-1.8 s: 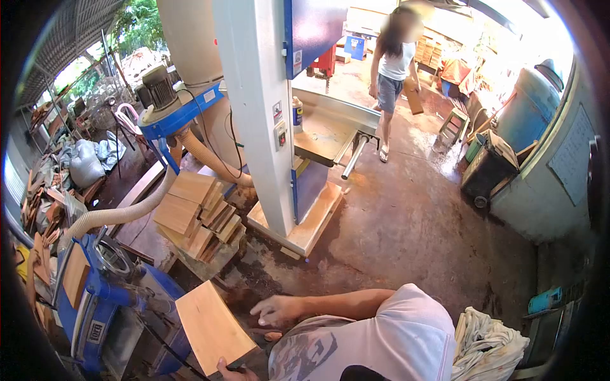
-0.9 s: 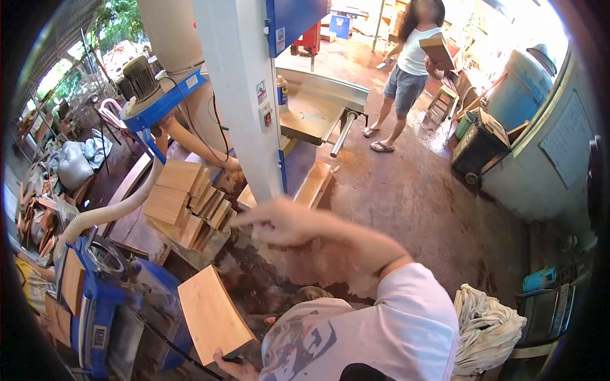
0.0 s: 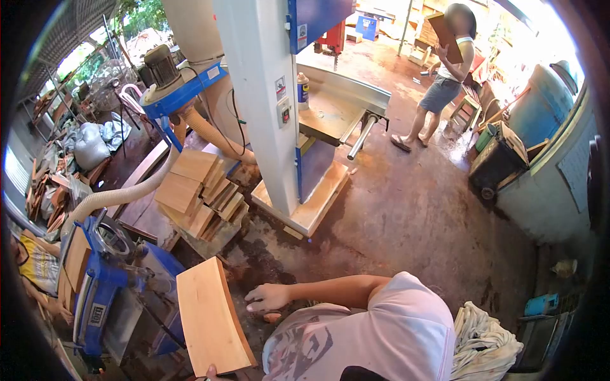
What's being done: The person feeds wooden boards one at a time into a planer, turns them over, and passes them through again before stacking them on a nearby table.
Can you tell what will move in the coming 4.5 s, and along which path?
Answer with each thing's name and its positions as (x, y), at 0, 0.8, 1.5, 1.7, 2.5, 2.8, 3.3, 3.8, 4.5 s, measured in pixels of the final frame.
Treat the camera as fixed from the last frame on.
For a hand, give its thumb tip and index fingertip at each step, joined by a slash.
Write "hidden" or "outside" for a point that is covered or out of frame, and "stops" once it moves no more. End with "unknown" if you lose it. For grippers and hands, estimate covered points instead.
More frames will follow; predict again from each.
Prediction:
long pale wooden board: (212, 316) (181, 313) (140, 347) (138, 345) (120, 327) (128, 331) (112, 317) stops
streaked tan wooden board: (178, 192) (178, 192) (178, 192) (178, 192) (178, 192) (178, 192) (176, 194) (172, 209) (142, 328)
left hand: (208, 364)/(212, 353) (188, 370)/(183, 350) (156, 376)/(159, 371) (153, 371)/(157, 368) (120, 348)/(134, 360) (132, 350)/(141, 358) (147, 349)/(161, 357) (133, 322)/(130, 330) (148, 350)/(157, 349)
right hand: (250, 308)/(249, 302) (172, 110)/(167, 74) (145, 347)/(147, 342) (143, 345)/(147, 342) (151, 275)/(153, 272) (161, 244)/(167, 239) (182, 198)/(187, 202) (180, 210)/(185, 214) (137, 297)/(143, 300)

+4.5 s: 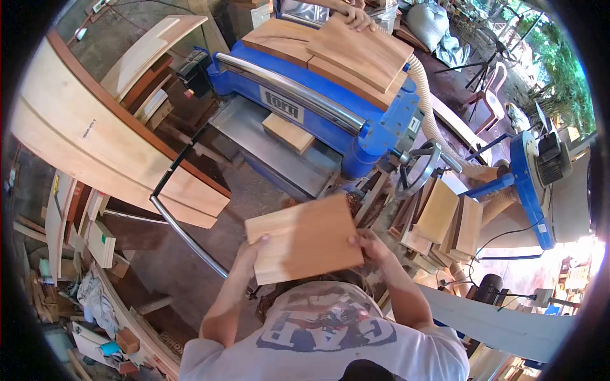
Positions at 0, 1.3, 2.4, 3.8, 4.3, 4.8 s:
streaked tan wooden board: (303, 238) (272, 143) (286, 134) (312, 127) hidden hidden
short yellow wooden board: (437, 211) (437, 211) (437, 211) (392, 248) (272, 194) (275, 144)
left hand: (266, 236)/(268, 234) (248, 150)/(237, 157) (252, 134)/(248, 155) (360, 255)/(358, 244) (257, 221)/(254, 212) (253, 151)/(239, 157)
right hand: (351, 239)/(343, 233) (389, 260)/(393, 256) (422, 239)/(424, 247) (407, 276)/(394, 275) (280, 238)/(281, 236) (346, 253)/(353, 247)

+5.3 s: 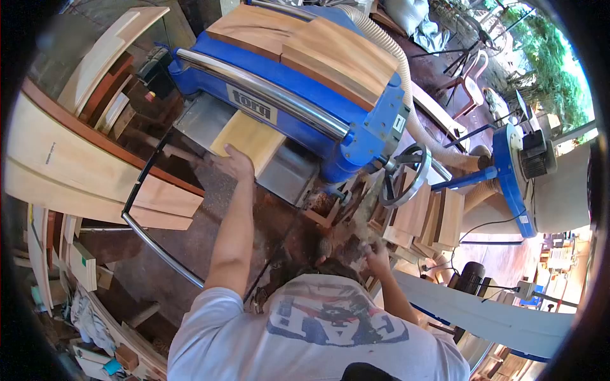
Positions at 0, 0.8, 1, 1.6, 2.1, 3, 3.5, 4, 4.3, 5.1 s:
pinkish wooden board: (412, 206) (412, 206) (412, 206) (417, 209) (399, 250) (242, 168) (255, 148) (253, 144) (262, 141) hidden
left hand: (227, 144)/(212, 157) (239, 140)/(212, 141) (247, 133)/(226, 130) (398, 220)/(386, 211) (387, 259)/(377, 244) (221, 185)/(218, 186) (235, 150)/(216, 163) (246, 141)/(223, 147) (242, 176)/(232, 189) (276, 259)/(251, 255)
right hand: (365, 245)/(369, 244) (406, 274)/(410, 270) (412, 281)/(416, 278) (414, 229)/(419, 230) (398, 255)/(384, 254) (329, 252)/(329, 247) (377, 259)/(378, 258) (400, 240)/(405, 235) (435, 249)/(431, 256) (441, 242)/(436, 244)

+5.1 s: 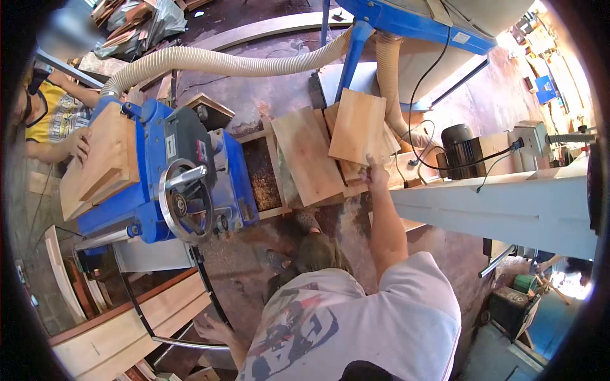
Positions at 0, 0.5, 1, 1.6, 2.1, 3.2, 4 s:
short light tan wooden board: (358, 127) (352, 125) (342, 142) (160, 278) (161, 283) (156, 240) hidden
left hand: (205, 315)/(194, 321) (197, 323)/(187, 322) (204, 326)/(196, 324) (176, 348)/(171, 326) (159, 311)/(162, 305) (145, 259)/(148, 270) (199, 329)/(196, 340)
right hand: (370, 158)/(368, 162) (351, 161)/(356, 168) (345, 177)/(340, 173) (202, 357)/(187, 339) (224, 325)/(215, 307) (242, 258)/(246, 244) (368, 161)/(393, 154)

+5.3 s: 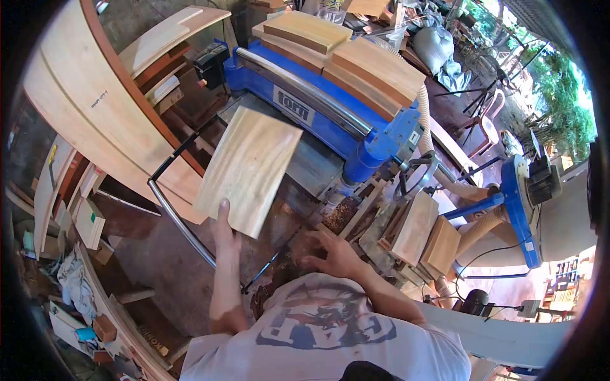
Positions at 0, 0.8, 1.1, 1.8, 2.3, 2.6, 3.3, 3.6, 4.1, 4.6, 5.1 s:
pale grainy wooden board: (249, 170) (283, 140) (284, 136) (293, 136) hidden hidden hidden hidden hidden hidden hidden
short golden wooden board: (441, 246) (441, 246) (441, 246) (441, 246) (444, 252) (445, 252) (337, 249) (269, 184) (276, 143) (286, 134) (301, 134)
left hand: (223, 201)/(221, 193) (262, 137)/(243, 145) (268, 131)/(250, 140) (268, 212)/(246, 213) (277, 265)/(257, 257) (328, 253)/(317, 243) (291, 233)/(297, 228) (241, 188)/(235, 187) (257, 143)/(243, 146) (270, 127)/(250, 136) (274, 171)/(259, 180)
right hand: (306, 260)/(310, 232) (349, 252)/(357, 241) (363, 243)/(368, 235) (439, 265)/(445, 275) (439, 267)/(444, 275) (449, 271)/(443, 271) (339, 236)/(333, 219) (318, 256)/(316, 244) (340, 255)/(342, 247) (357, 236)/(362, 229) (411, 258)/(402, 265)

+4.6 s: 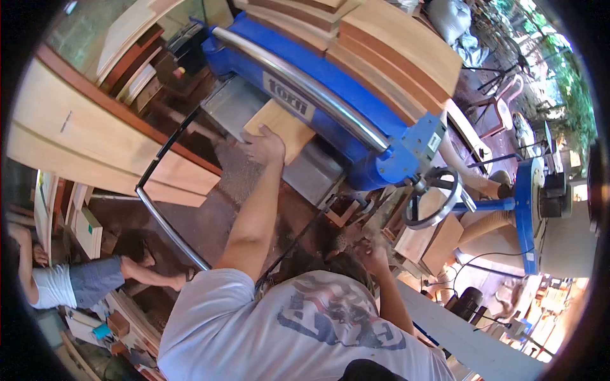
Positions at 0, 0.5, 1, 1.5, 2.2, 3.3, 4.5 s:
short golden wooden board: (280, 130) (299, 133) hidden hidden hidden hidden hidden
long knotted wooden board: (420, 229) (420, 229) (431, 228) (469, 288) (273, 277) (255, 154) (265, 134)
left hand: (260, 124)/(238, 134) (266, 186)/(251, 190) (273, 271)/(254, 264) (348, 270)/(345, 258) (198, 282)/(211, 266) (212, 167)/(210, 167) (237, 188)/(231, 190)
right hand: (358, 249)/(364, 240) (413, 258)/(404, 262) (425, 253)/(422, 251) (483, 312)/(491, 298) (363, 285)/(343, 281) (330, 263)/(338, 247) (425, 265)/(414, 265)

